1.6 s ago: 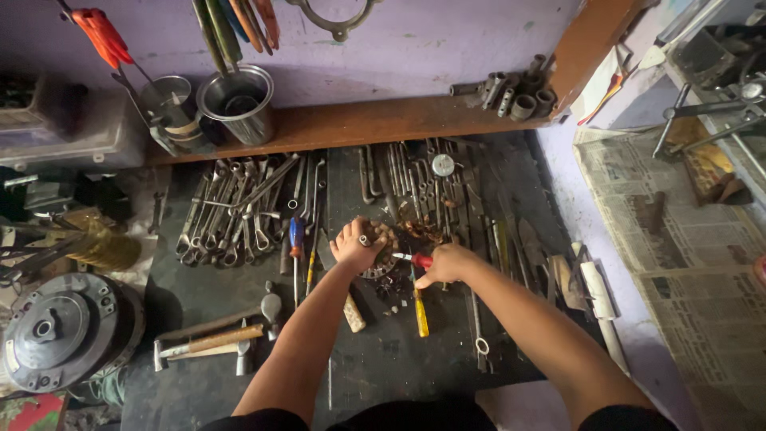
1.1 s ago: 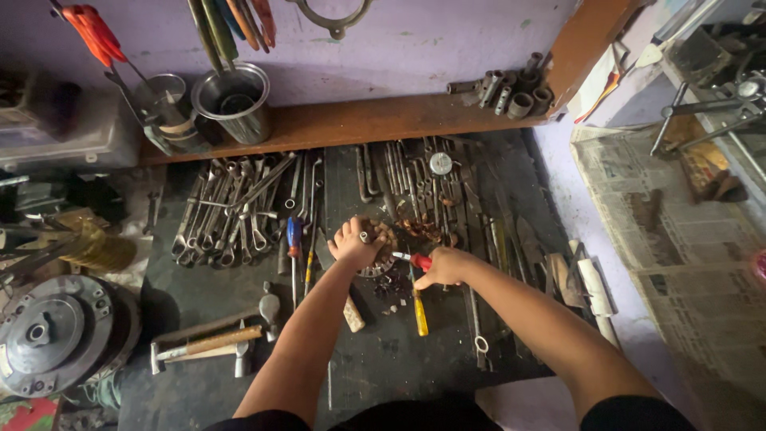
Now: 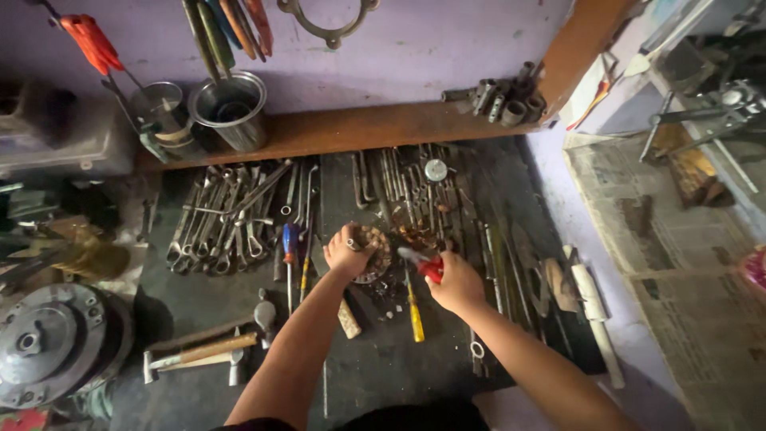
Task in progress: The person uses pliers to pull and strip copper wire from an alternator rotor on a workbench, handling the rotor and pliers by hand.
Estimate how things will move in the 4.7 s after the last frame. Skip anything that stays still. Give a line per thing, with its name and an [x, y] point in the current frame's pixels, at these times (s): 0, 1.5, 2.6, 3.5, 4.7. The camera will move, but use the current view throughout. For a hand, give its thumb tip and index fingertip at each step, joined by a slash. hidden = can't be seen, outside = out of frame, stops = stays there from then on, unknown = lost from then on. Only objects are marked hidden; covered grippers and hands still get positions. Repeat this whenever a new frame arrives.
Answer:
copper-wound alternator rotor: [371, 253] [379, 240] [375, 237] [380, 240] [384, 244]
red-handled pliers: [427, 266] [427, 296] stops
yellow-handled screwdriver: [414, 308] [414, 308] [421, 279] [435, 255] [425, 244]
left hand: [376, 246]/[355, 226] [377, 249]/[377, 226] [387, 246]/[377, 226] [386, 250]/[383, 234] [395, 258]/[381, 236]
right hand: [429, 278]/[440, 263] [401, 235]/[389, 227] [422, 287]/[422, 297] [443, 258]/[440, 248] [434, 243]/[440, 245]

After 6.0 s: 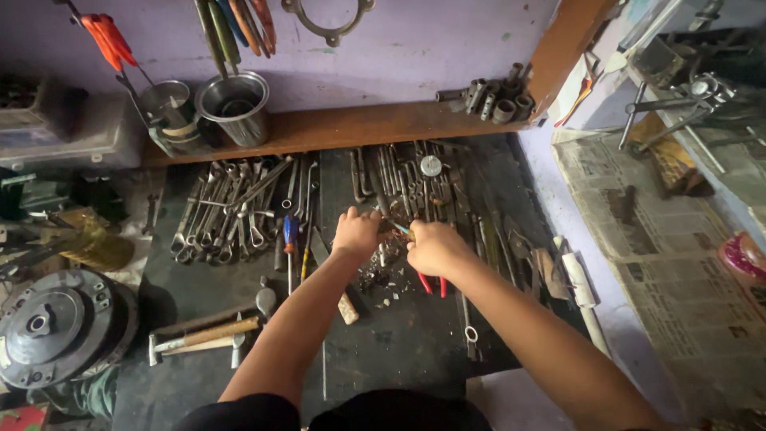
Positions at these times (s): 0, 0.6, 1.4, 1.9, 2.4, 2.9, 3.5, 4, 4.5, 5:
yellow-handled screwdriver: [408, 232] [411, 242] [399, 219] [393, 209] [395, 201] [395, 222] [410, 224] [390, 218] [398, 231] [400, 225]
left hand: [391, 238]/[374, 220] [393, 235]/[380, 215] [373, 227]/[371, 219] [368, 226]/[372, 218] [368, 225]/[372, 216] [372, 225]/[372, 218] [373, 227]/[375, 216] [368, 228]/[369, 221] [383, 229]/[373, 215] [374, 226]/[372, 217]
right hand: [412, 246]/[418, 239] [413, 254]/[409, 258] [413, 231]/[413, 227] [414, 205]/[403, 207] [412, 197]/[399, 196] [399, 234]/[403, 229] [413, 234]/[405, 220] [402, 238]/[397, 232] [389, 240]/[395, 221] [406, 239]/[406, 215]

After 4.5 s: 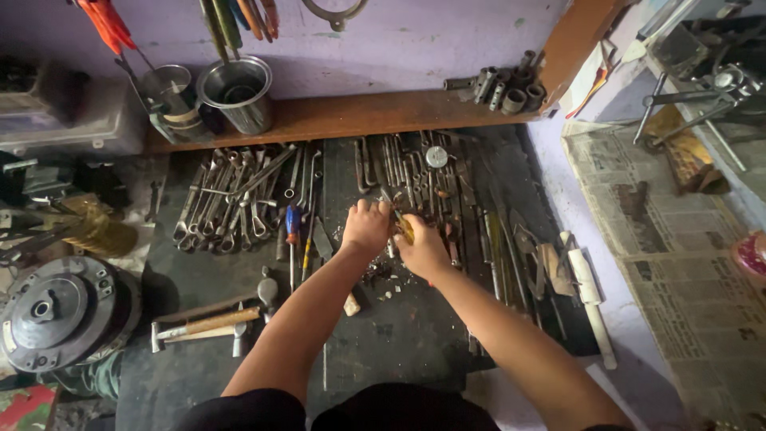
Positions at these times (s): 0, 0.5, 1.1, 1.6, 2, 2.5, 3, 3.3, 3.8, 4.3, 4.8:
yellow-handled screwdriver: [406, 227] [409, 221] [397, 205] [402, 203] [401, 211] [405, 214] [410, 216] [413, 218] hidden hidden hidden
left hand: [390, 224]/[381, 211] [381, 222]/[379, 213] [377, 220]/[378, 211] [369, 225]/[376, 216] [373, 225]/[377, 215] [374, 220]/[365, 189] [386, 222]/[377, 221] [369, 243]/[365, 232] [389, 265]/[364, 208] [383, 263]/[362, 231] [380, 258]/[370, 227]
right hand: [396, 237]/[403, 217] [413, 236]/[414, 212] [414, 211]/[413, 206] [416, 201]/[410, 197] [413, 219]/[412, 214] [416, 227]/[416, 225] [415, 223]/[414, 218] [426, 226]/[427, 223] [414, 225]/[411, 219] [408, 226]/[404, 225] [413, 230]/[404, 228]

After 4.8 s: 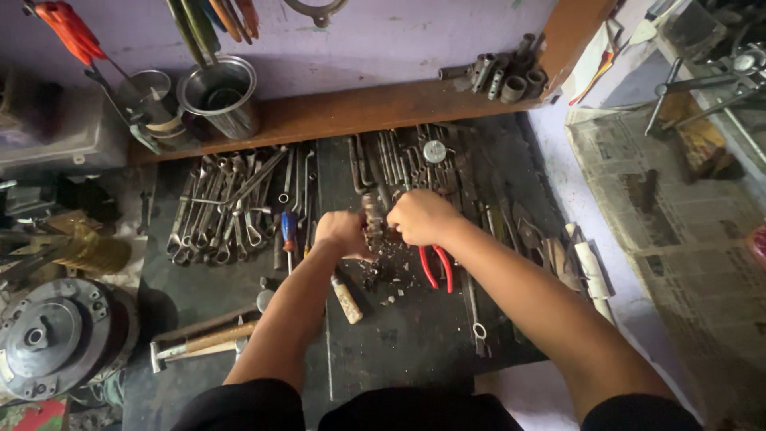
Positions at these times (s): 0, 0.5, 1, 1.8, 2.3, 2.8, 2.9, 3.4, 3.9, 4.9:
yellow-handled screwdriver: hidden [454, 211] [463, 254] stops
left hand: [376, 261]/[365, 229] [372, 263]/[353, 242] [375, 259]/[358, 235] [358, 244]/[356, 211] [397, 195]/[374, 198] [383, 214]/[379, 206] [384, 216]/[380, 209] [382, 215]/[385, 208] [372, 192]/[363, 195] [375, 194]/[365, 192]
right hand: [408, 231]/[399, 230] [439, 229]/[434, 220] [382, 220]/[383, 215] [386, 239]/[395, 239] [378, 239]/[384, 240] [359, 237]/[360, 237] [358, 242]/[364, 245] [360, 250]/[368, 249] [413, 243]/[421, 217] [423, 262]/[408, 248]

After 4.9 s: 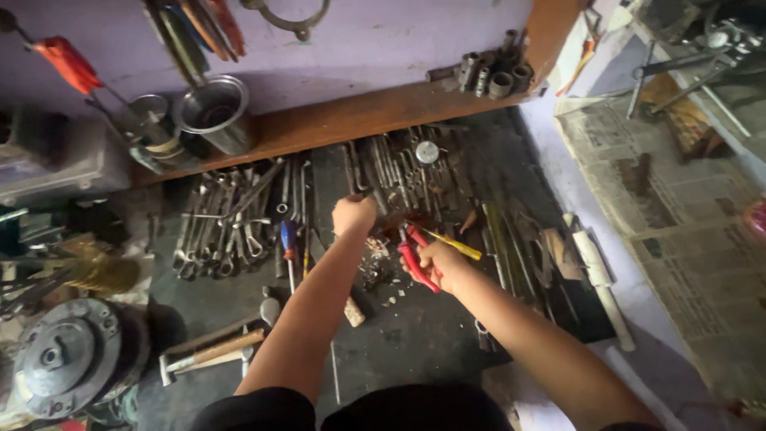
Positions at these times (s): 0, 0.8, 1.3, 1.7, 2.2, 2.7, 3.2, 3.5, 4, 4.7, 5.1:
copper-wound alternator rotor: [363, 217] [369, 217] [368, 217] [373, 221] [371, 218] [367, 224] [376, 231] [384, 229] [389, 231] [380, 229] [379, 232]
red-handled pliers: [413, 255] [413, 256] [400, 259] [408, 255] [397, 243] [392, 232] [422, 241] [417, 238] [420, 227] [425, 248] [413, 253]
left hand: [372, 198]/[362, 197] [375, 198]/[361, 205] [376, 196]/[363, 201] [388, 205]/[374, 216] [379, 196]/[366, 217] [365, 194]/[363, 210] [378, 242]/[383, 222] [389, 235]/[384, 220] [397, 237]/[387, 225] [380, 237]/[386, 222] [378, 240]/[385, 222]
right hand: [424, 261]/[408, 249] [432, 278]/[408, 261] [421, 274]/[400, 257] [431, 268]/[406, 256] [411, 264]/[405, 250] [415, 249]/[408, 241] [441, 257]/[426, 235] [433, 262]/[438, 251] [448, 237]/[443, 212] [441, 264]/[430, 260] [438, 265]/[413, 256]

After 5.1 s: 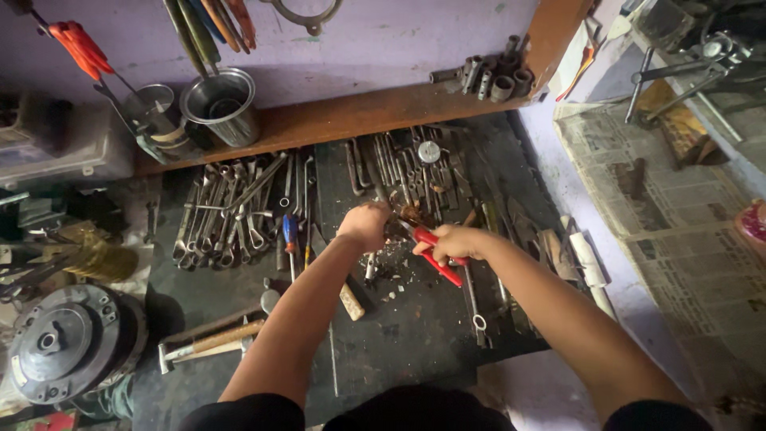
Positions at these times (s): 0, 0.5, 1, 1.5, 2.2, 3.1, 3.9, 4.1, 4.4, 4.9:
red-handled pliers: [430, 247] [429, 243] [417, 233] [426, 209] [436, 239] [435, 244] [430, 212] [438, 211] [440, 236] [439, 243]
left hand: [380, 236]/[387, 218] [383, 236]/[386, 218] [383, 229]/[382, 216] [392, 233]/[382, 216] [384, 234]/[387, 218] [384, 235]/[389, 219] [385, 237]/[389, 221] [390, 243]/[401, 229] [382, 244]/[393, 229] [381, 250]/[391, 227]
right hand: [441, 262]/[415, 253] [445, 269]/[417, 253] [427, 245]/[429, 249] [441, 220]/[440, 216] [456, 262]/[425, 252] [452, 270]/[426, 274] [449, 215]/[450, 211] [453, 212]/[455, 209] [462, 250]/[442, 250] [458, 265]/[428, 254]

